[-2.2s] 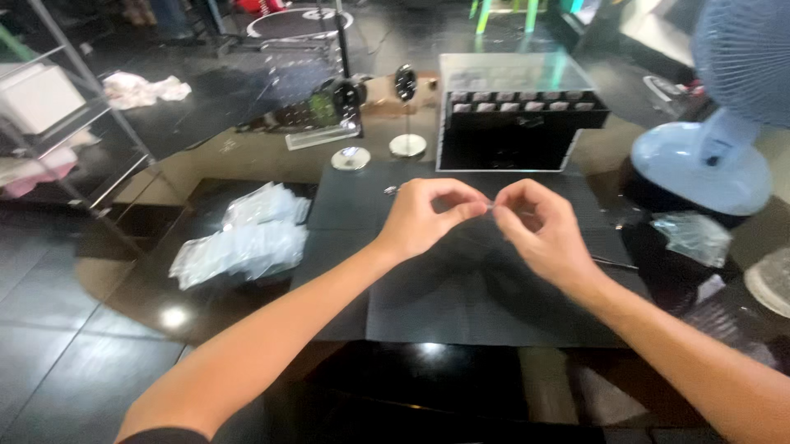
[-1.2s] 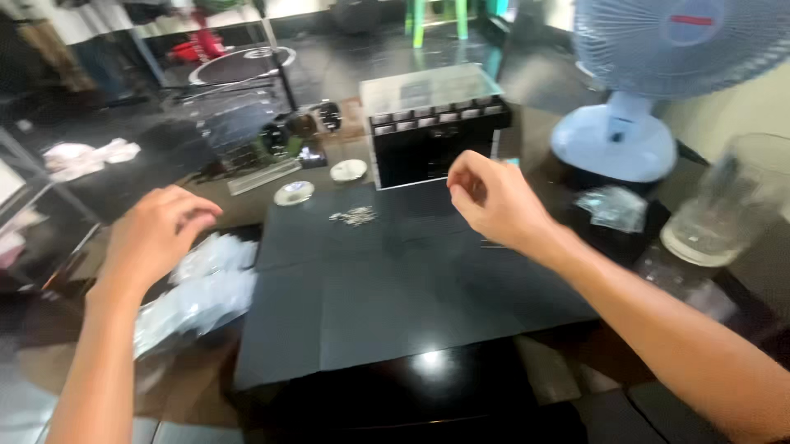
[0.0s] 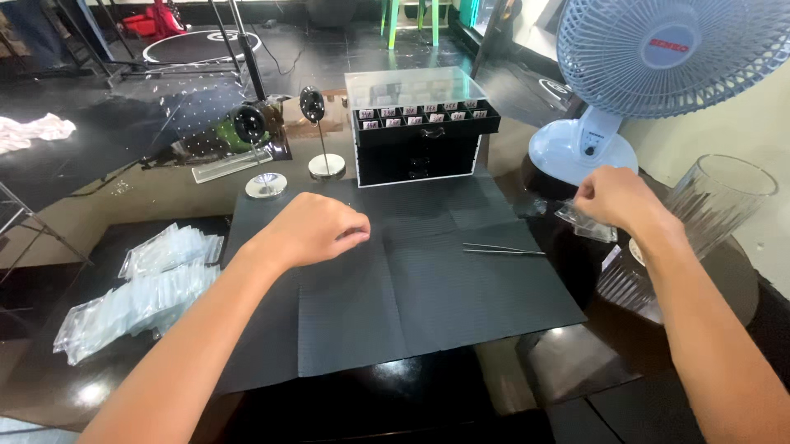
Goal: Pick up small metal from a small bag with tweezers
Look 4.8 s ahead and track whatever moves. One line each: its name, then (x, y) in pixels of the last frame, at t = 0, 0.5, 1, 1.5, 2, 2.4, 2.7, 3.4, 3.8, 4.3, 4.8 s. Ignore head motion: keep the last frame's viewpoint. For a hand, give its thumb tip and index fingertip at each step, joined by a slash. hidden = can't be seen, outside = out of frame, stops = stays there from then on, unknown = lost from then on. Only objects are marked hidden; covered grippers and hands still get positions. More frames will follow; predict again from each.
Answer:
small clear zip bag: hidden (589, 197) (392, 200) (394, 209) (391, 203) (404, 216) (402, 222) (402, 234) (402, 252) (400, 257) (395, 229)
small clear zip bag: hidden (588, 200) (384, 212) (404, 234) (538, 193) (551, 207) (562, 218) stops
left hand: (359, 233)/(358, 242) (356, 233)/(352, 242) (396, 190)/(410, 210) (402, 209)/(410, 208) (393, 200)/(405, 186) (408, 216)/(412, 203) (404, 234)/(408, 218) (404, 220)/(410, 203) (407, 234)/(405, 231) (411, 237)/(399, 232) (419, 258)/(409, 199)
right hand: (589, 202)/(583, 215) (598, 187)/(599, 185) (401, 243)/(393, 239) (421, 210)/(417, 206) (538, 172)/(544, 169) (477, 174)/(473, 166) (417, 224)/(411, 216) (420, 225)/(417, 238) (416, 238)/(416, 253) (413, 240)/(416, 257) (415, 225)/(411, 232)

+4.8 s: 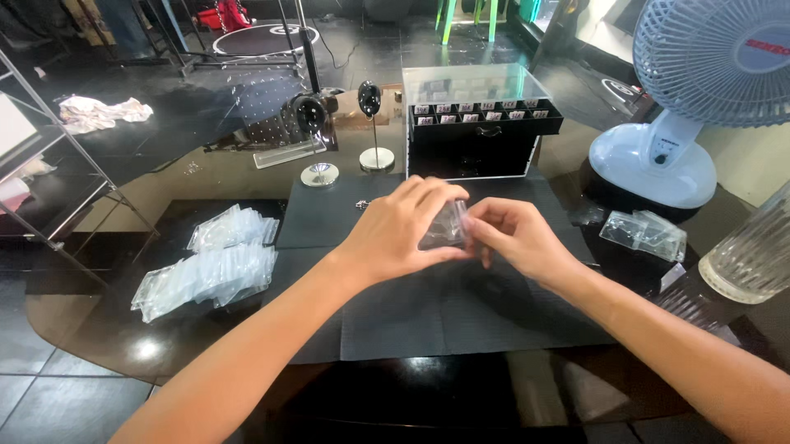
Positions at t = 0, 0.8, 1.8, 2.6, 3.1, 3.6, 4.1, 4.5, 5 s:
metal tweezers: hidden hidden hidden (497, 218) (491, 231) (476, 194) (408, 197) (506, 218) hidden
small clear zip bag: (444, 227) (453, 228) (434, 218) (443, 228) (446, 234) (371, 175) (344, 157) (370, 173) (435, 204)
left hand: (467, 258)/(462, 197) (462, 242)/(464, 207) (451, 226)/(451, 193) (460, 244)/(462, 206) (455, 250)/(460, 213) (391, 189)/(389, 147) (361, 166)/(351, 132) (385, 181)/(382, 150) (458, 222)/(453, 177)
right hand: (465, 225)/(459, 231) (470, 220)/(472, 229) (538, 233)/(533, 233) (488, 224)/(478, 217) (479, 237)/(473, 230) (492, 195)/(488, 189) (414, 198)/(415, 198) (523, 221)/(521, 218) (460, 213)/(452, 194)

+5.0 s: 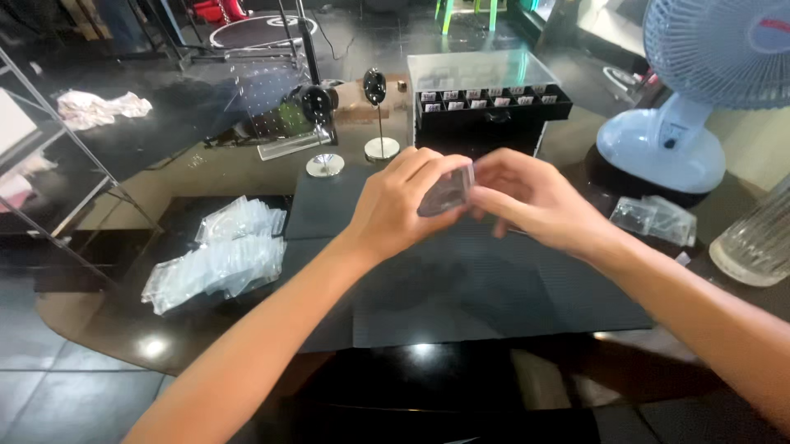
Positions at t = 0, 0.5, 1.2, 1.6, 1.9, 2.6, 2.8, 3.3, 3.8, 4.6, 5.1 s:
small clear zip bag: (447, 190) (464, 210) (461, 206) (462, 212) (464, 196) (229, 221) hidden hidden hidden hidden hidden
small clear zip bag: (634, 216) (634, 216) (634, 216) (634, 216) (634, 216) (633, 214) (632, 214) (631, 212) (473, 179) (459, 213) (451, 234)
left hand: (470, 207)/(465, 161) (465, 190)/(462, 194) (467, 198)/(463, 190) (466, 194)/(466, 190) (463, 182)/(462, 179) (237, 207)/(240, 208) (235, 178)/(247, 179) (448, 196)/(444, 196) (456, 163)/(479, 195) (460, 201)/(462, 181) (466, 208)/(451, 209)
right hand: (472, 198)/(463, 180) (472, 200)/(467, 194) (476, 196)/(476, 191) (476, 196)/(475, 192) (479, 190)/(477, 189) (526, 170)/(521, 168) (616, 179)/(606, 183) (651, 219)/(634, 230) (504, 199)/(526, 217) (472, 200)/(466, 204) (466, 222)/(462, 221)

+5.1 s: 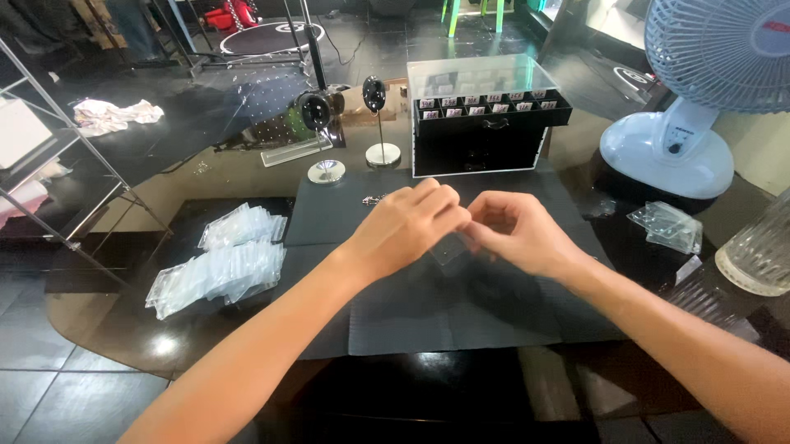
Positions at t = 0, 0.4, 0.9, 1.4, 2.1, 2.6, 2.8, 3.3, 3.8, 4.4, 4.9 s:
metal tweezers: (552, 250) (552, 250) (552, 250) (552, 250) (512, 197) (494, 209) (491, 212) (481, 217) (495, 183) (406, 188) (443, 183)
small clear zip bag: (449, 244) (449, 243) (464, 216) (446, 206) (435, 200) (441, 210) (446, 216) (448, 217) (415, 204) (306, 152) (318, 162)
left hand: (464, 219)/(449, 220) (466, 218)/(457, 213) (476, 244)/(480, 192) (460, 235)/(460, 184) (452, 222)/(452, 178) (457, 233)/(461, 188) (461, 243)/(468, 193) (462, 246)/(468, 193) (434, 226)/(439, 178) (352, 154)/(346, 118) (365, 165)/(361, 129)
right hand: (464, 232)/(460, 231) (460, 237)/(458, 235) (469, 218)/(474, 226) (552, 258)/(560, 249) (530, 209)/(526, 199) (511, 216)/(506, 209) (510, 210)/(503, 208) (498, 214)/(495, 211) (526, 178)/(522, 180) (428, 185)/(426, 182) (461, 186)/(459, 177)

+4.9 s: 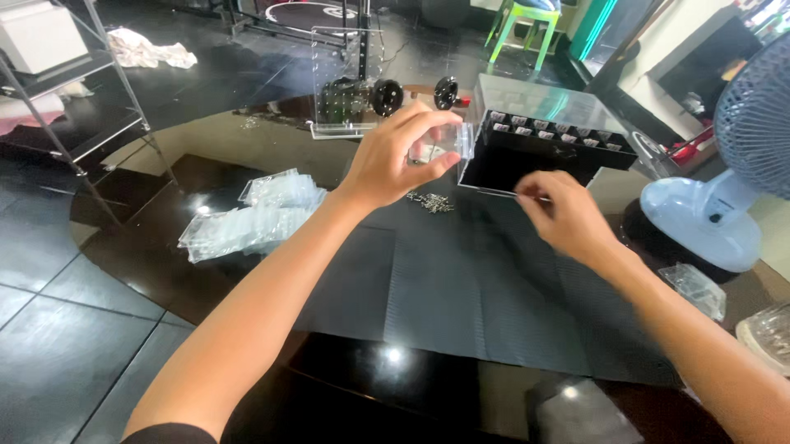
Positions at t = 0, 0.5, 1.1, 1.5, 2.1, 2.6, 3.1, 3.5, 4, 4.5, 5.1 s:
metal tweezers: (511, 195) (684, 287) stops
small clear zip bag: (443, 142) (504, 197) (515, 238) (520, 242) (517, 234) (513, 232) (514, 236) (519, 232) (515, 236) (505, 239) (506, 174)
left hand: (460, 158)/(460, 123) (516, 216)/(520, 182) (515, 212)/(512, 212) (521, 217)/(518, 222) (518, 219)/(515, 217) (516, 216)/(512, 214) (515, 221)/(515, 217) (519, 212)/(515, 209) (525, 214)/(520, 212) (519, 219)/(520, 216) (495, 155)/(505, 163)
right hand: (520, 203)/(520, 194) (583, 267)/(586, 260) (518, 225)/(513, 221) (520, 226)/(516, 224) (527, 223)/(525, 222) (526, 218)/(520, 214) (525, 219)/(520, 224) (532, 216)/(529, 220) (529, 222)/(524, 219) (521, 226)/(518, 223) (523, 225)/(532, 246)

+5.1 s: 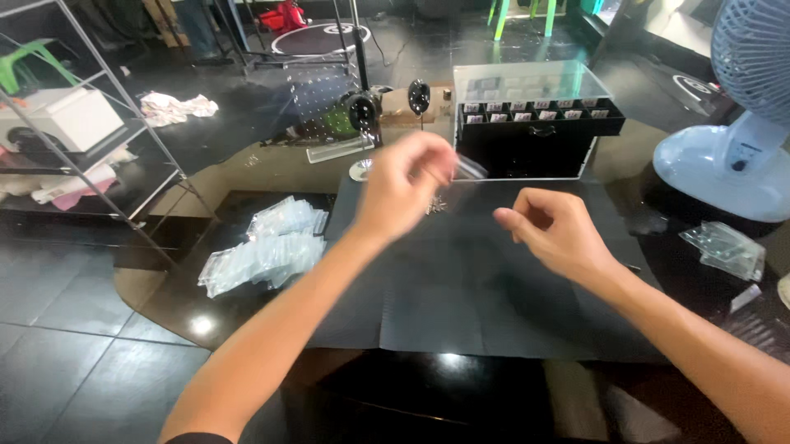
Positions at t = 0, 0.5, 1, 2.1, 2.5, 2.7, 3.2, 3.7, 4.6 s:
small clear zip bag: (459, 170) (271, 214) hidden hidden hidden hidden hidden hidden hidden
small clear zip bag: hidden hidden hidden hidden (477, 202) (478, 221) (484, 241) (484, 242) (480, 247)
left hand: (445, 154)/(455, 160) (282, 203)/(283, 196) (302, 168)/(311, 168) (472, 213)/(473, 216) (477, 184)/(497, 189) (483, 205)/(488, 225) (496, 224)/(498, 214) (491, 222)/(485, 220) (496, 232)/(484, 228)
right hand: (498, 214)/(513, 233) (504, 216)/(515, 239) (686, 172)/(700, 194) (745, 178)/(754, 201) (481, 229)/(476, 219) (506, 211)/(502, 193) (500, 221)/(498, 226) (496, 229)/(490, 235) (499, 233)/(491, 229)

